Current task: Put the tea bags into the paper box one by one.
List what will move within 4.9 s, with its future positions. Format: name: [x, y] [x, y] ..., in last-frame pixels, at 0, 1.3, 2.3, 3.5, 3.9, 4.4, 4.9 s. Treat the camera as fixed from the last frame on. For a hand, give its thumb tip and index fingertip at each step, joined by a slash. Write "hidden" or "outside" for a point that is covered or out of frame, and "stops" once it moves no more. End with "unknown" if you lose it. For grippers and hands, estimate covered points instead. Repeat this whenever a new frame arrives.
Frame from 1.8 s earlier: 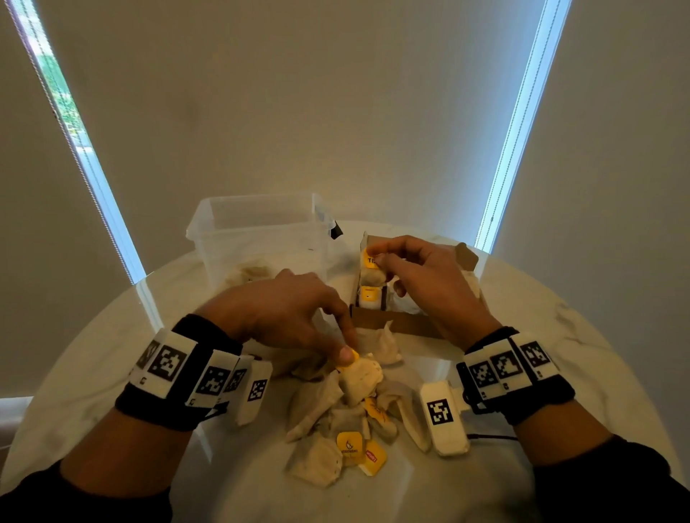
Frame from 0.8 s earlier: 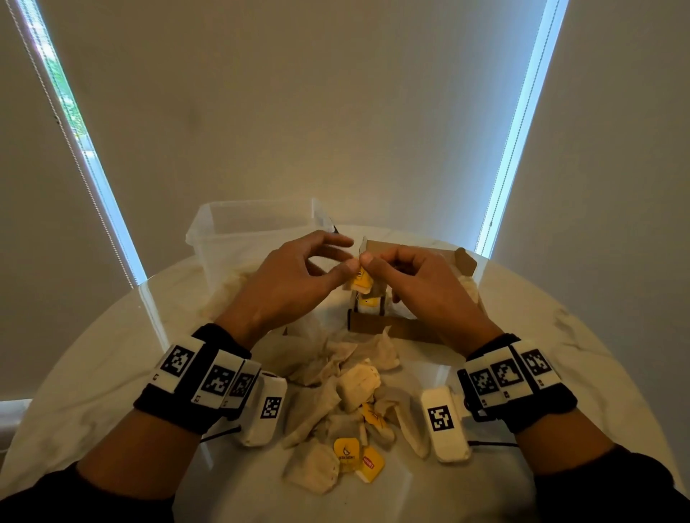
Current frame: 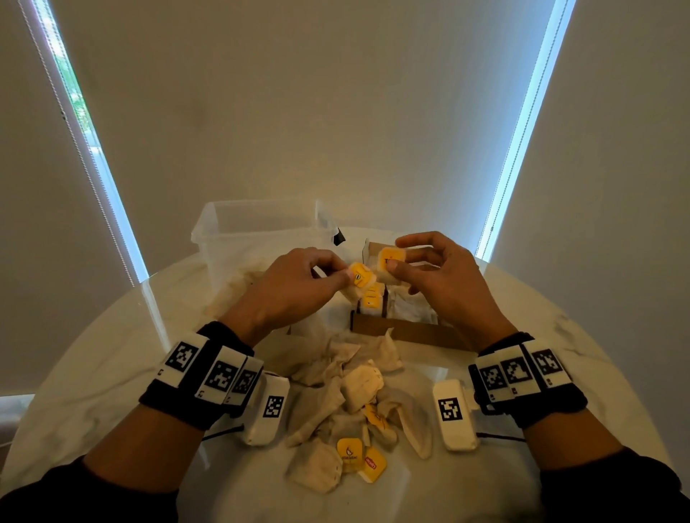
small yellow-label tea bag: [391, 259] [365, 301] hidden hidden hidden hidden hidden
small yellow-label tea bag: [361, 276] [345, 288] [371, 241] [365, 281] [365, 281] hidden hidden
translucent plastic bag: [275, 329] [275, 329] [275, 329] [275, 329] [275, 329] [256, 352] [253, 339]
left hand: [353, 271]/[354, 279] [333, 286]/[338, 298] [344, 268]/[344, 276] [345, 294]/[356, 301] [348, 289]/[357, 299] [283, 312]/[284, 312] [250, 343]/[253, 318]
right hand: [392, 261]/[399, 242] [371, 305]/[371, 295] [375, 238]/[382, 239] [374, 311]/[381, 301] [362, 306]/[376, 287] [305, 311]/[335, 298] [294, 307]/[279, 313]

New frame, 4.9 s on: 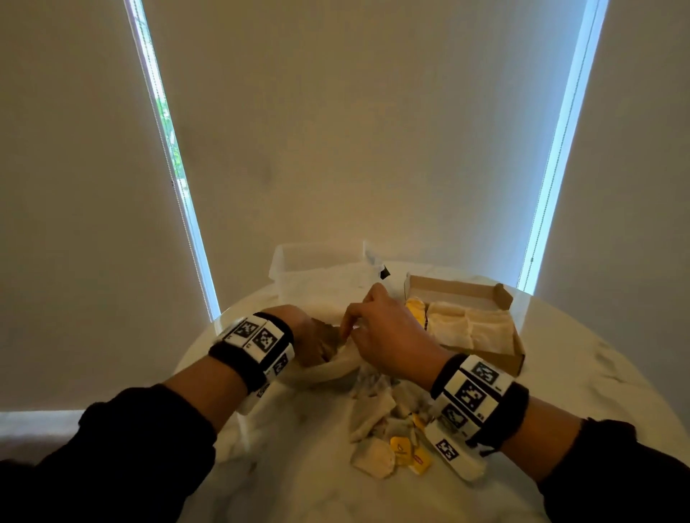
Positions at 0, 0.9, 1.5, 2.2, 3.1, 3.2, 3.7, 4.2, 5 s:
translucent plastic bag: [323, 354] [338, 353] [329, 356] [296, 323] stops
handful of beige tea bags: hidden hidden [346, 319] [379, 393] [386, 382] stops
beige tea bag: hidden hidden hidden [423, 383] [409, 329] [405, 326] [400, 308] [399, 303] [484, 278]
left hand: [316, 360]/[315, 341] [360, 369]/[365, 335] [345, 335]/[352, 316] [404, 372]/[415, 351] [401, 296]/[413, 308] [396, 293]/[404, 310] [384, 295]/[390, 294] [390, 287]/[393, 298] [396, 299]/[403, 304]
right hand: [353, 330]/[341, 335] [355, 355]/[357, 328] [366, 351]/[363, 329] [426, 361]/[418, 361] [400, 302]/[398, 288] [400, 306]/[401, 291] [409, 302]/[408, 298] [415, 289]/[407, 290] [495, 274]/[494, 275]

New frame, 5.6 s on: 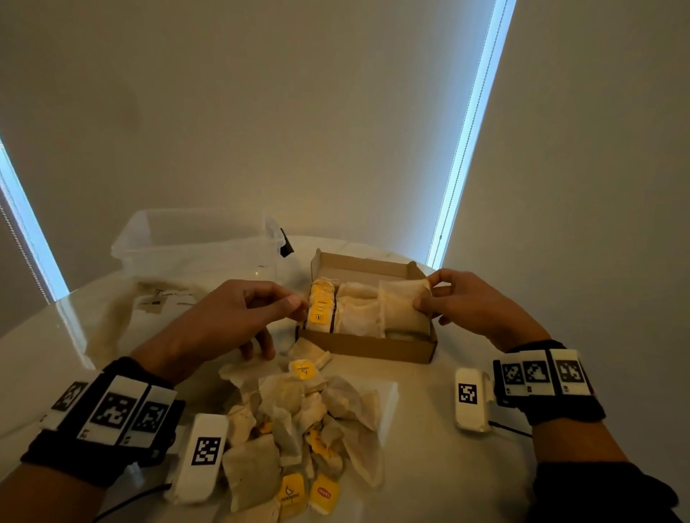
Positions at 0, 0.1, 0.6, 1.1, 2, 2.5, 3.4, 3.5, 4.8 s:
beige tea bag: [405, 305] [412, 284] [401, 280] [398, 284] [398, 297] [399, 297] hidden hidden [398, 288]
beige tea bag: hidden hidden hidden hidden hidden hidden [287, 283] [291, 276] [382, 234]
left hand: [294, 300]/[307, 306] [294, 299]/[306, 307] [295, 302]/[306, 311] [294, 304]/[306, 311] [293, 302]/[305, 312] [293, 301]/[303, 312] [261, 235]/[295, 275] [289, 266]/[299, 279] [294, 290]/[305, 287]
right hand: [415, 301]/[419, 292] [424, 285]/[430, 276] [411, 275]/[419, 266] [409, 279]/[423, 259] [397, 301]/[387, 286] [387, 292]/[380, 282] [302, 263]/[296, 260] [311, 260]/[304, 257] [383, 237]/[394, 236]

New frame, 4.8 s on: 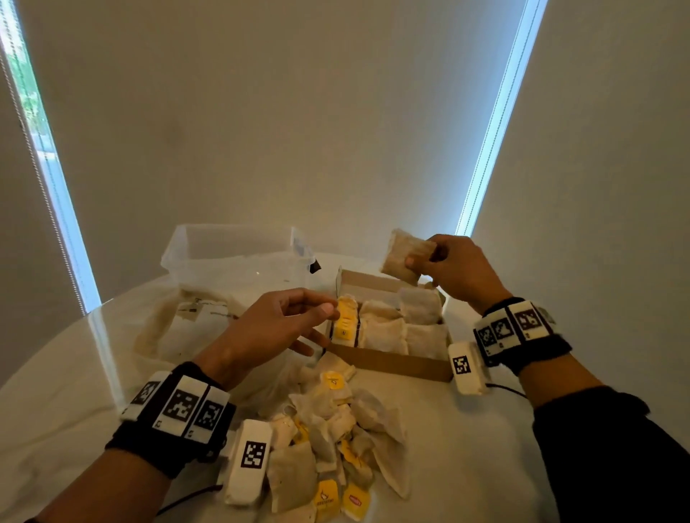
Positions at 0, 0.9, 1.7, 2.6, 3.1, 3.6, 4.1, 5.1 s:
beige tea bag: [408, 257] [384, 302] stops
beige tea bag: hidden hidden hidden [371, 400] [317, 285] [326, 324] [327, 314] [337, 306]
left hand: [328, 306]/[337, 303] [329, 315]/[338, 316] [336, 329]/[347, 331] [366, 337]/[367, 331] [333, 302]/[336, 300] [323, 294]/[326, 294] [316, 291]/[319, 286] [328, 305]/[328, 295]
right hand: [407, 259]/[418, 259] [389, 289]/[399, 272] [397, 315]/[376, 298] [387, 414]/[382, 394] [347, 294]/[346, 286] [354, 286]/[341, 293] [352, 295]/[350, 295] [339, 324]/[344, 307]

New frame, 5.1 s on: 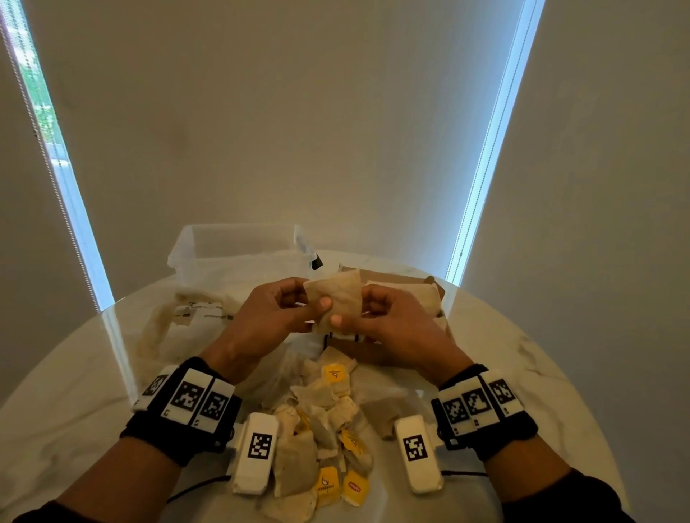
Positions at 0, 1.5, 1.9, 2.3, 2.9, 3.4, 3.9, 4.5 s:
beige tea bag: [335, 300] [420, 303] [414, 309] [419, 314] hidden hidden hidden hidden
beige tea bag: [388, 415] [388, 415] [388, 415] [388, 415] [392, 419] [310, 305] [309, 307] [320, 301]
left hand: [326, 300]/[327, 289] [336, 323]/[345, 323] [336, 323]/[345, 324] [335, 321]/[345, 325] [337, 322]/[345, 327] [297, 266]/[334, 309] [307, 277]/[322, 280] [302, 265]/[320, 279]
right hand: [338, 317]/[343, 301] [417, 292]/[412, 282] [393, 302]/[388, 288] [403, 310]/[387, 287] [380, 388]/[380, 365] [322, 305]/[321, 296] [329, 287]/[327, 294] [341, 274]/[336, 284]

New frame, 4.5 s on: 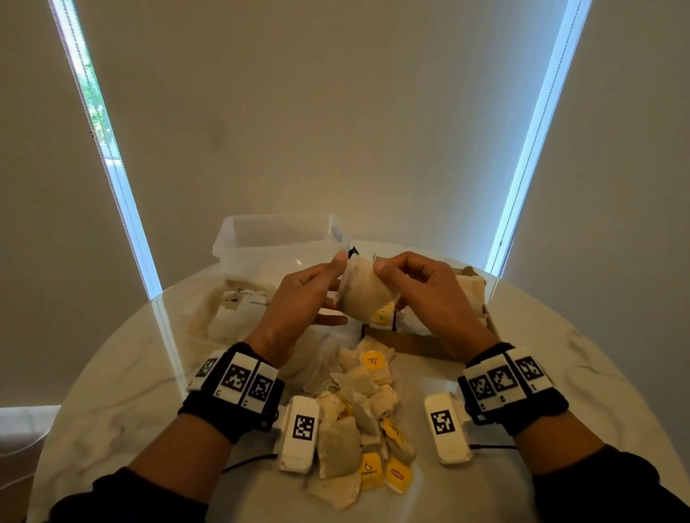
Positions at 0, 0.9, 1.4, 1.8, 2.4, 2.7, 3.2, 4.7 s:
beige tea bag: [364, 289] [363, 288] [443, 256] [422, 293] [420, 290] [418, 294] [418, 293] hidden
beige tea bag: [340, 446] [340, 446] [340, 446] [340, 446] [340, 446] [340, 446] [339, 447] [359, 463]
left hand: [343, 253]/[360, 268] [344, 262]/[353, 265] [359, 279]/[370, 286] [366, 295]/[377, 301] [366, 296]/[375, 304] [364, 297]/[372, 306] [325, 257]/[351, 280] [365, 294]/[364, 292]
right hand: [381, 263]/[376, 273] [374, 274]/[374, 271] [454, 242]/[457, 245] [430, 285]/[432, 277] [423, 288]/[419, 276] [413, 303]/[406, 282] [363, 431]/[330, 399] [404, 255]/[387, 274]

